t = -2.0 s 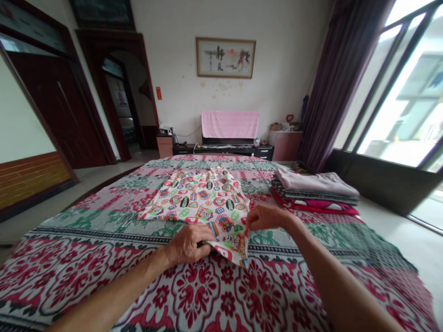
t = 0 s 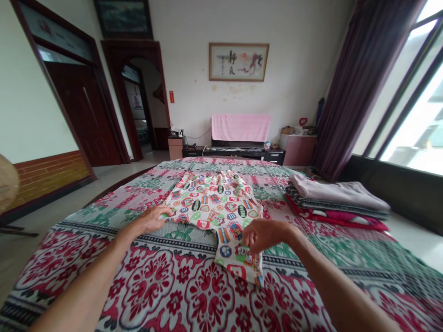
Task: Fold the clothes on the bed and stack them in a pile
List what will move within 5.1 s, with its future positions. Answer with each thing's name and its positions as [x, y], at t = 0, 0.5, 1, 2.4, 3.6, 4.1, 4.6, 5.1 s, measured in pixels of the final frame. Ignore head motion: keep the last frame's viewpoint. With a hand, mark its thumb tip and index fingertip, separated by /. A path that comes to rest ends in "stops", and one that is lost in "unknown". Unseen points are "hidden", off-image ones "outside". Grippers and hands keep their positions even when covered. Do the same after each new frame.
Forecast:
colorful cartoon-print T-shirt: [216, 204] [216, 204] [215, 204] [213, 192] [212, 193] [213, 198] [214, 203] [216, 204]
left hand: [159, 223]/[171, 217] [155, 221]/[165, 218] [160, 218]/[164, 220] [174, 194]/[171, 189] [166, 198]/[171, 199] [165, 203]/[170, 204] [170, 197]/[170, 199] [216, 194]/[216, 197]
right hand: [257, 250]/[247, 248] [264, 251]/[254, 243] [259, 247]/[250, 249] [245, 190]/[245, 194] [256, 208]/[247, 200] [262, 217]/[251, 210] [255, 197]/[257, 202] [252, 201]/[251, 203]

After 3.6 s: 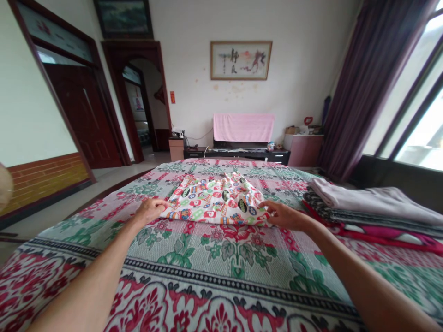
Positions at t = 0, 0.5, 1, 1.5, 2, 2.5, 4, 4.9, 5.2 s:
colorful cartoon-print T-shirt: [216, 201] [217, 207] [219, 213] [221, 214] [217, 213] stops
left hand: [162, 207]/[168, 208] [160, 214]/[166, 214] [166, 207]/[166, 209] [221, 203]/[221, 206] [231, 208]/[229, 210] [227, 204]/[226, 208] [229, 205]/[228, 202] [236, 212]/[233, 208] [236, 212]/[233, 208]
right hand: [271, 220]/[258, 210] [280, 233]/[264, 223] [269, 206]/[271, 211] [264, 211]/[262, 213] [259, 212]/[263, 220] [261, 209]/[262, 213] [262, 211]/[255, 210] [250, 201]/[253, 207] [254, 203]/[253, 205]

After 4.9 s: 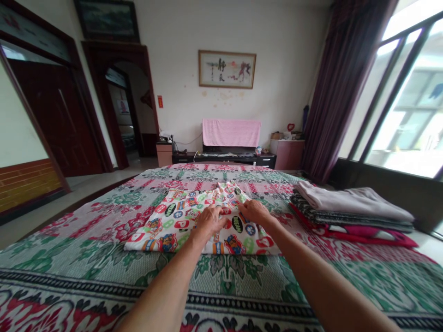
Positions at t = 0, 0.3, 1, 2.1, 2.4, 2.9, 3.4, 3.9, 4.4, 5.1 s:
left hand: [226, 219]/[223, 214] [226, 218]/[223, 214] [227, 219]/[222, 216] [144, 235]/[150, 232] [142, 235]/[144, 237] [144, 236]/[138, 237] [143, 233]/[136, 234] [145, 233]/[136, 236] [148, 229]/[142, 227] [139, 251]/[150, 247]
right hand: [240, 206]/[243, 212] [244, 208]/[243, 210] [244, 205]/[246, 202] [242, 210]/[239, 208] [242, 209]/[240, 206] [244, 207]/[244, 208] [246, 203]/[245, 205] [253, 202]/[257, 197] [258, 217]/[253, 216] [265, 260]/[252, 250]

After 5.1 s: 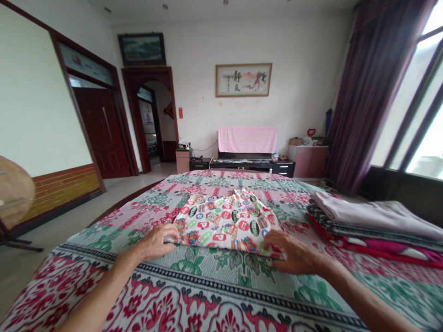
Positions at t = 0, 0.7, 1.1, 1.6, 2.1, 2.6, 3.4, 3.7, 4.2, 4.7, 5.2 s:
colorful cartoon-print T-shirt: [225, 222] [224, 221] [224, 231] [224, 246] [222, 246] [224, 243] [228, 244] [226, 245] [224, 248] stops
left hand: [170, 244]/[178, 241] [170, 231]/[177, 232] [165, 238]/[169, 244] [167, 238]/[166, 239] [174, 220]/[174, 218] [194, 199]/[190, 193] [195, 205]/[196, 200] [190, 211]/[192, 206] [180, 215]/[183, 214] [179, 221]/[183, 223] [196, 221]/[199, 221]
right hand: [278, 262]/[266, 252] [275, 244]/[272, 252] [279, 261]/[278, 270] [270, 238]/[261, 240] [271, 217]/[264, 212] unknown

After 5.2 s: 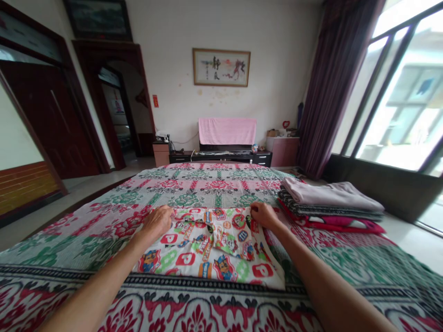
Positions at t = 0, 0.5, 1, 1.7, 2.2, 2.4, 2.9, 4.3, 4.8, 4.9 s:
left hand: [168, 217]/[173, 217] [182, 219]/[191, 213] [215, 235]/[219, 241] [211, 214]/[223, 207] [212, 202]/[212, 196] [212, 205]/[213, 205] [218, 221]/[215, 224] [209, 218]/[210, 217] [203, 213]/[203, 213] [191, 214]/[192, 213]
right hand: [253, 211]/[249, 210] [253, 210]/[250, 208] [253, 212]/[249, 206] [254, 212]/[250, 210] [253, 212]/[244, 208] [253, 213]/[245, 210] [245, 218]/[244, 220] [241, 212]/[237, 210] [232, 223]/[228, 225] [232, 223]/[229, 226]

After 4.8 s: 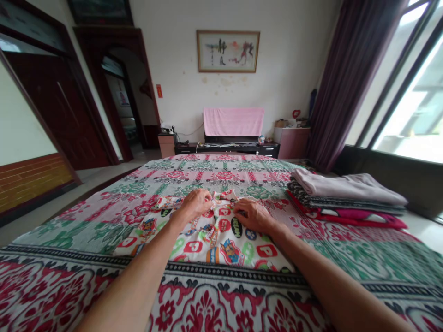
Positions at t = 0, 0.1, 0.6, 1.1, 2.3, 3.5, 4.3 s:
left hand: [209, 203]/[210, 204] [197, 203]/[198, 203] [136, 233]/[141, 233] [134, 232]/[137, 234] [220, 199]/[219, 197] [224, 204]/[227, 199] [205, 209]/[211, 203]
right hand: [239, 214]/[235, 216] [239, 214]/[236, 217] [224, 225]/[221, 228] [225, 225]/[219, 224] [238, 211]/[235, 215] [246, 193]/[241, 185] [262, 201]/[258, 197]

